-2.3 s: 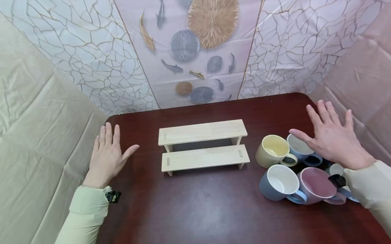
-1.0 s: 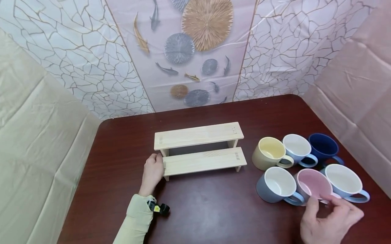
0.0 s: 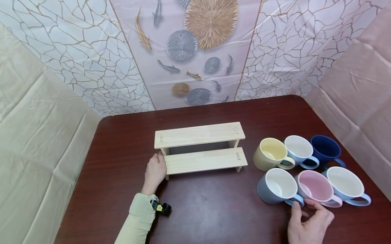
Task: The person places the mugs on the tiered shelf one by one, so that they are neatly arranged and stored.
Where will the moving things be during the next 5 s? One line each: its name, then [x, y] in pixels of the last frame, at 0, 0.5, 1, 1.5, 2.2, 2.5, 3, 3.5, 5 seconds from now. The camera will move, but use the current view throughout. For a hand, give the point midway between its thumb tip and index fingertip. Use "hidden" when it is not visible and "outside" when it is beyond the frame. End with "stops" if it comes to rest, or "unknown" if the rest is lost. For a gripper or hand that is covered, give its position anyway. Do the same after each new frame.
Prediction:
light blue mug with white interior: [277, 186] [276, 186] [276, 187] [274, 185] [273, 187] [273, 188] [266, 192] [252, 185] [229, 167]
right hand: [304, 201] [302, 202] [291, 201] [284, 202] [289, 203] [289, 203] [286, 205] [275, 197] [252, 177]

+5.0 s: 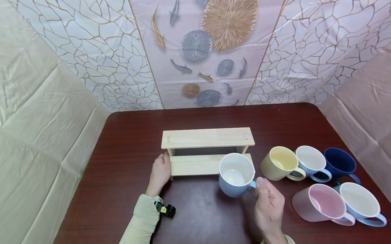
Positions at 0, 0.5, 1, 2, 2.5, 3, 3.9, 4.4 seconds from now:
light blue mug with white interior: [236, 175] [229, 166] [225, 161] [213, 152] [206, 142] [194, 136] [179, 128] [176, 127]
right hand: [261, 187] [251, 178] [245, 170] [232, 163] [226, 153] [212, 145] [197, 136] [194, 132]

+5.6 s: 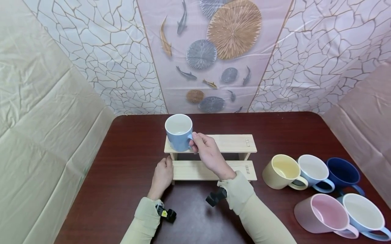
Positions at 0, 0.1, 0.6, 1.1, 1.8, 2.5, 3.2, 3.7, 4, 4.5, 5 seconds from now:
right hand: [196, 139] [196, 139] [197, 138] [214, 139] [267, 165] [350, 195] [371, 212] [366, 218] [366, 222] [368, 229] [359, 228]

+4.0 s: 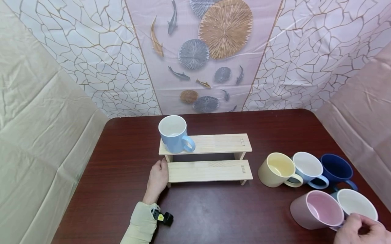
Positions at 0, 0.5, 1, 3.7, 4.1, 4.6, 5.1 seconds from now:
pink mug: [317, 210] [317, 209] [316, 210] [311, 209] [307, 210] [289, 204] [260, 191]
right hand: [360, 217] [362, 223] [353, 222] [335, 222] [332, 222] [316, 215] [286, 199]

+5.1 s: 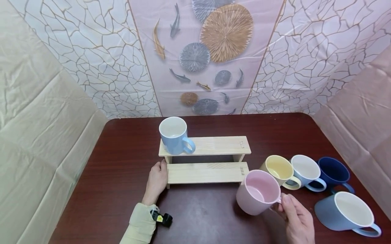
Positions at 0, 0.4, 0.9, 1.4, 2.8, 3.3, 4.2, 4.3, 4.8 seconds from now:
pink mug: [259, 192] [250, 174] [238, 155] [227, 138] [205, 134] stops
right hand: [284, 201] [274, 184] [260, 163] [247, 144] [223, 135] [222, 136] [225, 138] [224, 138] [236, 137]

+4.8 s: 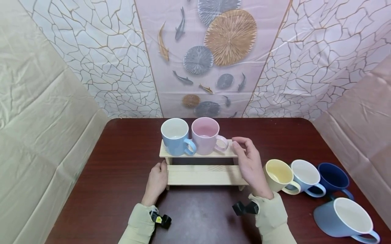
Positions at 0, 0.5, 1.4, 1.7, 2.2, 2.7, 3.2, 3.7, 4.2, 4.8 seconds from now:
right hand: [237, 140] [281, 158] [303, 181] [300, 184] [299, 185] [301, 186] [299, 186] [297, 189] [288, 188] [285, 188]

